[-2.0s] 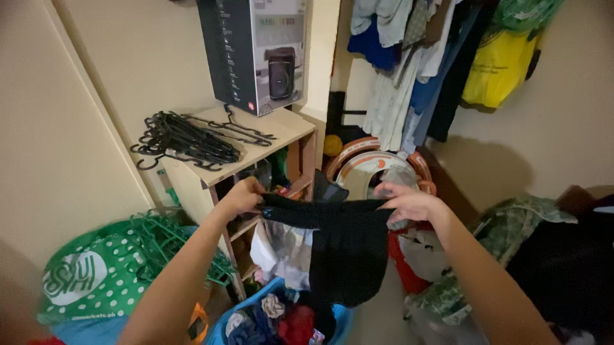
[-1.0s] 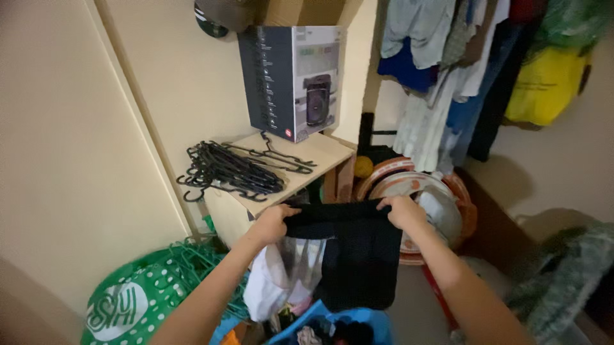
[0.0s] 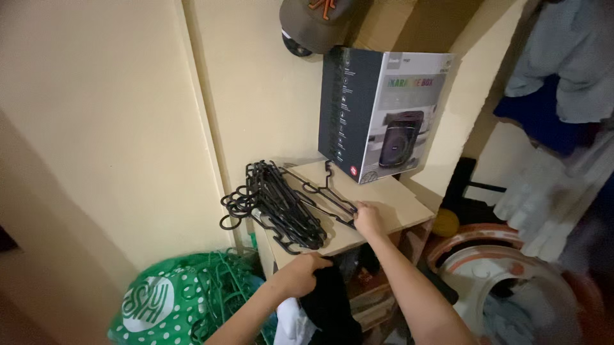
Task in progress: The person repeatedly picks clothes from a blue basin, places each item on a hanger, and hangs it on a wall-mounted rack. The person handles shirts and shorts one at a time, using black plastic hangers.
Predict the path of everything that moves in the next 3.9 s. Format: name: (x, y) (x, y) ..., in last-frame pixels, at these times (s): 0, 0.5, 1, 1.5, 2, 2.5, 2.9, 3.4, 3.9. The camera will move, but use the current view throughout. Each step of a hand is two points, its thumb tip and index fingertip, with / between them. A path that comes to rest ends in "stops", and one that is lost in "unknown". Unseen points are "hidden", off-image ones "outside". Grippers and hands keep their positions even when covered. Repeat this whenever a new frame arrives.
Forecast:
black shorts with white lining: (319, 307) (274, 336) (298, 335) outside outside outside outside outside outside
black plastic hanger: (334, 196) (377, 197) (448, 303) outside outside outside outside outside outside
left hand: (308, 277)/(329, 264) (294, 280)/(292, 278) (317, 264)/(336, 254) (392, 314)/(408, 295) outside (359, 342)/(369, 324) (381, 326)/(391, 300) (434, 343)/(449, 320) (455, 329)/(450, 307)
right hand: (355, 213)/(357, 201) (421, 216)/(423, 214) outside outside outside outside outside outside outside

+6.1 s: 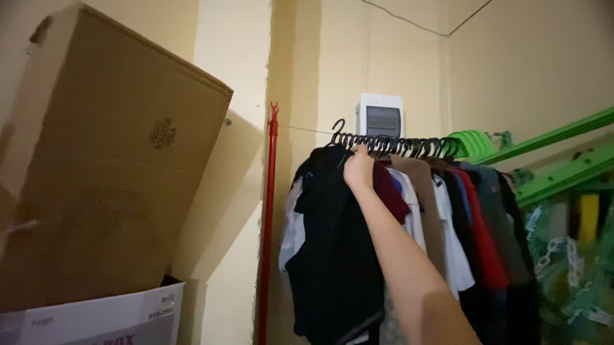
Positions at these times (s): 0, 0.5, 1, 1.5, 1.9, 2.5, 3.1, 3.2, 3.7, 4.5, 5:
black shorts with white lining: (331, 244) (327, 247) (328, 269) (328, 269) (328, 269) hidden hidden hidden hidden hidden hidden
right hand: (355, 155)/(355, 150) (330, 184)/(344, 157) (362, 292)/(354, 282) outside outside unknown

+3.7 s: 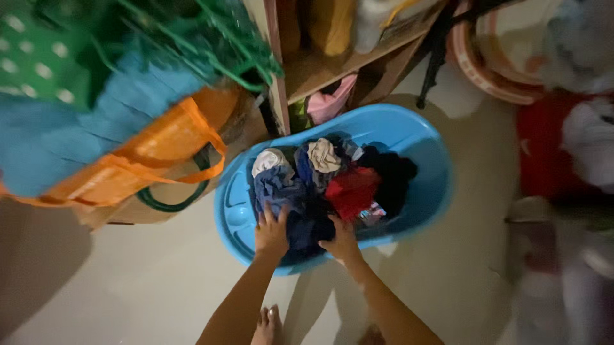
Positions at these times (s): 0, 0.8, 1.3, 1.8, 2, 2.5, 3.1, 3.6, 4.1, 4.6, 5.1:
black shorts: (389, 175) (389, 175) (389, 175) (389, 175) (389, 175) (389, 175) (374, 182) (352, 227) (338, 227) (366, 208) (374, 185)
navy garment with gray panels: (307, 228) (380, 162) (382, 165) (388, 172) (387, 178) (362, 183) (376, 230) stops
red garment: (352, 192) (376, 199) (382, 199) (382, 199) (382, 199) (382, 199) hidden hidden hidden hidden hidden
denim blue garment: (276, 189) (281, 198) (287, 224) (275, 221) (275, 221) (275, 221) (287, 222) (289, 206) stops
royal blue garment: hidden (317, 181) (317, 181) (311, 188) (308, 216) (318, 238) (342, 233) stops
brown and cream garment: hidden (306, 227) (306, 227) (306, 227) (292, 245) (291, 250) (295, 245) stops
white garment: (269, 161) (269, 161) (269, 161) (269, 161) (269, 161) (269, 161) (294, 182) (290, 215) stops
left hand: (282, 233)/(283, 198) (275, 181)/(267, 165) (302, 192)/(299, 171) (299, 203)/(303, 180) (288, 222)/(301, 201) (306, 236)/(315, 224) (294, 190)/(277, 174) (345, 177)/(336, 167) (342, 158)/(339, 162) (327, 179)/(324, 168) (350, 131)/(338, 124)
right hand: (320, 243)/(330, 213) (391, 172)/(399, 170) (406, 169)/(435, 154) (342, 184)/(337, 174) (339, 182)/(343, 162) (329, 181)/(334, 171) (389, 180)/(382, 173) (385, 174)/(363, 177) (349, 179)/(353, 157) (410, 161)/(422, 130) (375, 166)/(387, 131)

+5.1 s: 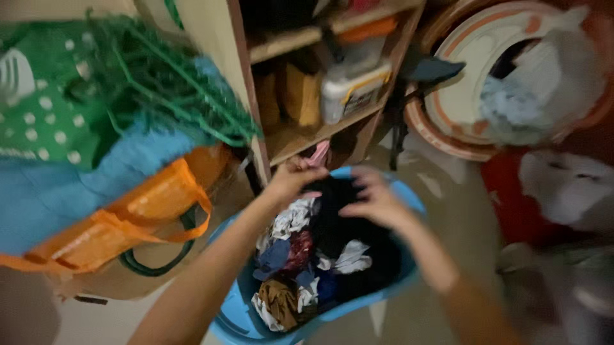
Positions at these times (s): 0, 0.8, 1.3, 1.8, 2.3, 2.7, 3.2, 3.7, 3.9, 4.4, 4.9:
left hand: (321, 176)/(311, 171) (241, 98)/(241, 91) outside outside outside outside outside outside outside outside outside
right hand: (351, 210)/(359, 177) (408, 101)/(403, 94) (463, 4)/outside outside outside outside outside outside outside outside unknown

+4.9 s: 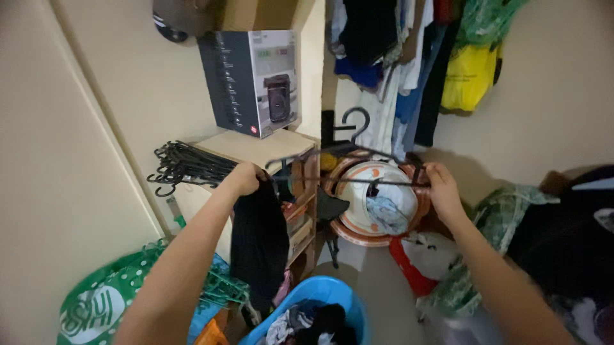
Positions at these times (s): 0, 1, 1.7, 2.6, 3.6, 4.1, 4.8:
black plastic hanger: (347, 161) (390, 175) (342, 177) (368, 143) (349, 163) (363, 163) (372, 158)
black shorts: (259, 244) (311, 244) (319, 227) (340, 193) (314, 214) (331, 218) (343, 207)
left hand: (254, 183)/(265, 180) (327, 179)/(322, 179) (285, 191)/(286, 190) (306, 154)/(306, 151) (290, 174)/(296, 163) (307, 163)/(315, 154) (288, 179)/(289, 171)
right hand: (430, 167)/(423, 168) (339, 221)/(334, 219) (394, 196)/(379, 192) (399, 151)/(391, 131) (399, 180)/(396, 159) (389, 181)/(384, 174) (409, 168)/(404, 162)

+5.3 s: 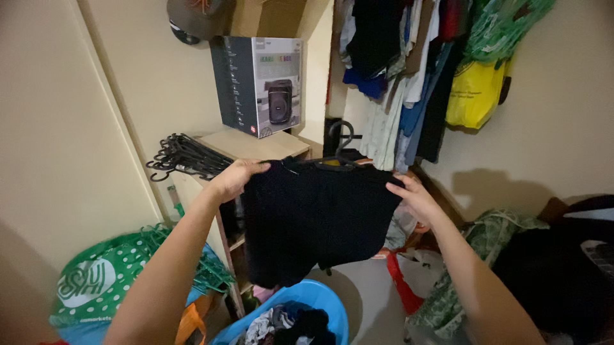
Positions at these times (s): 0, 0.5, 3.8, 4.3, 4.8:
black plastic hanger: (331, 162) (345, 159) outside outside hidden
black shorts: (317, 218) (325, 213) (366, 19) stops
left hand: (266, 167)/(269, 164) (289, 170)/(287, 167) (331, 102)/(331, 95) (325, 117)/(322, 101) (319, 161)/(317, 136)
right hand: (391, 183)/(393, 176) (408, 187)/(405, 181) (375, 21)/outside (371, 76)/(373, 51) (362, 143)/(367, 117)

